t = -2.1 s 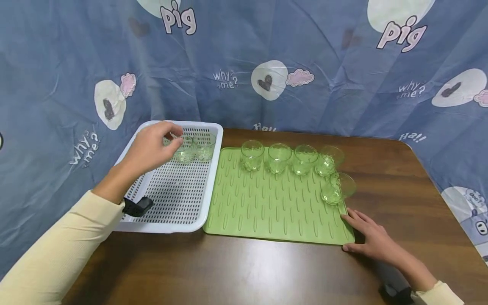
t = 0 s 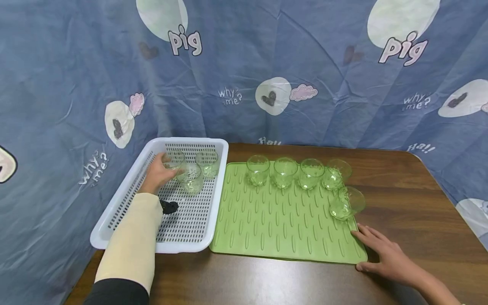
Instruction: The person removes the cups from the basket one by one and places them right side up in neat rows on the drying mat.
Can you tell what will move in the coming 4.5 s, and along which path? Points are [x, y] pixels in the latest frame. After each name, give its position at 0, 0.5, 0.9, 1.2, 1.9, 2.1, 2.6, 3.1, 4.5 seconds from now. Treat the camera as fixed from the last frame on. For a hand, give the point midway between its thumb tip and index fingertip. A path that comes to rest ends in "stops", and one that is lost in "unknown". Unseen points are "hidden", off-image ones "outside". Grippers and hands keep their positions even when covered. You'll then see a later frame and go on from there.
clear green cup: [175, 163] [175, 162] [173, 164] [167, 155] [175, 137] [183, 134] [219, 138] [269, 157] [314, 197]
left hand: [169, 160] [169, 160] [167, 160] [160, 150] [170, 132] [179, 129] [214, 135] [263, 156] [307, 193]

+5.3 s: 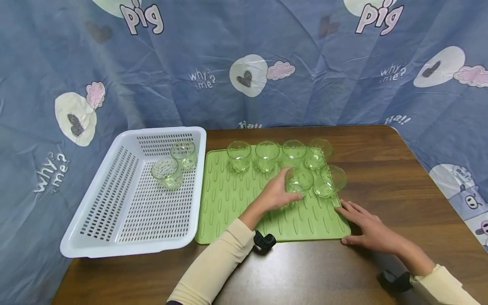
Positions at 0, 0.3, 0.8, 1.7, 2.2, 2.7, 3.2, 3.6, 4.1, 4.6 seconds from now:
left hand: [289, 180] [289, 180] [275, 172] [192, 151] [163, 154] [149, 152] [157, 163] [164, 168] stops

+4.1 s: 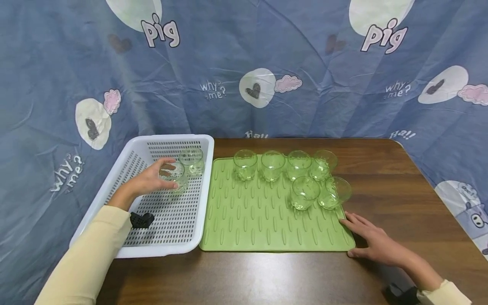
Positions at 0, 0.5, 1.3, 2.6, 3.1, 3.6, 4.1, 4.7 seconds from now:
clear green cup: [174, 176] [171, 175] [172, 175] [158, 163] [172, 141] [233, 155] [262, 172] [264, 184]
left hand: [171, 172] [170, 171] [170, 171] [156, 159] [170, 136] [231, 150] [258, 169] [260, 179]

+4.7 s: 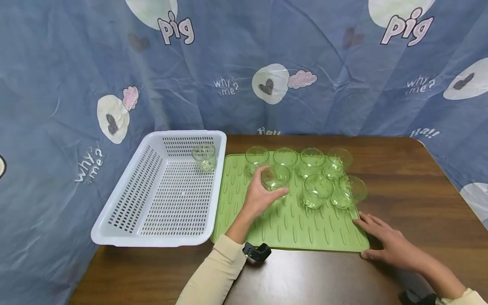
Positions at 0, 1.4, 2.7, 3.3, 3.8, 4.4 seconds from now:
clear green cup: [275, 180] [283, 188] stops
left hand: [271, 176] [277, 183] [279, 185] [277, 185] [265, 184] [191, 148]

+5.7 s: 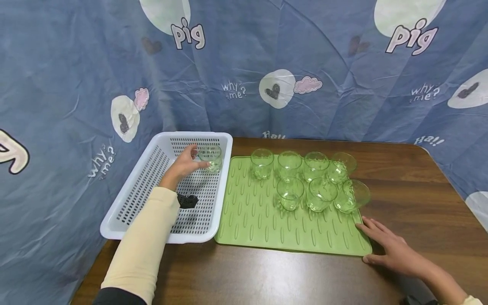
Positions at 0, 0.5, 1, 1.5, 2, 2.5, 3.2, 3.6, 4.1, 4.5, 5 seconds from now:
clear green cup: [210, 159] [210, 159] [210, 158] [211, 158] [209, 157] [200, 139] [247, 141] [261, 160] [260, 175] [259, 181] [261, 187]
left hand: [196, 153] [197, 157] [201, 155] [205, 154] [203, 152] [193, 134] [241, 137] [256, 157] [254, 171] [253, 178] [254, 182]

